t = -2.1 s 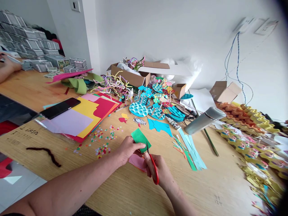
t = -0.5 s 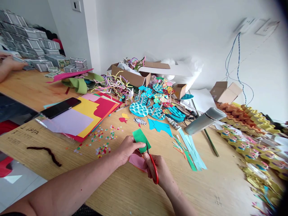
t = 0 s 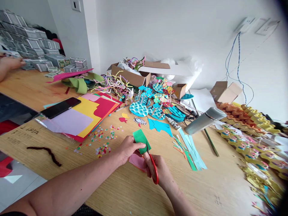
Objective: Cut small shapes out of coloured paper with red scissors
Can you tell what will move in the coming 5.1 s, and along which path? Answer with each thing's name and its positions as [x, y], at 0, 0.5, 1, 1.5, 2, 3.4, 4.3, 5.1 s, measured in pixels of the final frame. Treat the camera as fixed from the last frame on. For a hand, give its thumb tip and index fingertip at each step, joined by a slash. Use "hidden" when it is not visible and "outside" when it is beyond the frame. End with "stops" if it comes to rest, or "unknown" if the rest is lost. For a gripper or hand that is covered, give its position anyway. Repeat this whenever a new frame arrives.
right hand: [142, 153]/[146, 172] [142, 152]/[145, 171] [142, 153]/[145, 171] [142, 153]/[145, 171] [142, 154]/[145, 171] [143, 153]/[145, 171] [149, 150]/[143, 172] [148, 150]/[143, 171]

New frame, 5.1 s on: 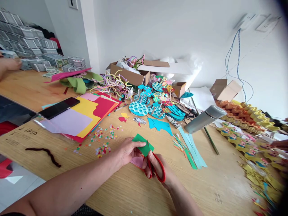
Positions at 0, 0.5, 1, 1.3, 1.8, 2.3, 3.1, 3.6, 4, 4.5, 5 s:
right hand: [148, 149]/[144, 170] [147, 150]/[146, 172] [148, 150]/[147, 172] [149, 150]/[146, 172] [148, 151]/[145, 172] [148, 151]/[145, 172] [148, 150]/[147, 173] [148, 151]/[148, 174] stops

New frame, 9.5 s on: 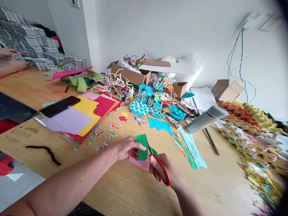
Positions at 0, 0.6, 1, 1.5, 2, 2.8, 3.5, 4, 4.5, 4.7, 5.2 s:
green paper piece: [143, 147] [147, 138] [146, 137] [146, 139] [146, 143] [147, 143] [151, 144] stops
left hand: [147, 150]/[148, 150] [145, 146]/[142, 146] [147, 144]/[141, 144] [147, 146]/[140, 146] [147, 150]/[141, 147] [145, 149]/[140, 147] [146, 143]/[140, 145] [146, 142]/[140, 144] [148, 147]/[143, 149] stops

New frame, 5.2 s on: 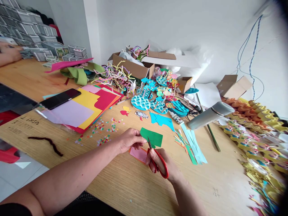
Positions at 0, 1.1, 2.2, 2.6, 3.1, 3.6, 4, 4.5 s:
left hand: [149, 141]/[145, 143] [149, 140]/[143, 142] [147, 138]/[143, 141] [147, 138]/[142, 140] [148, 139]/[143, 141] [148, 139]/[143, 141] [148, 131]/[145, 132] [146, 131]/[141, 132]

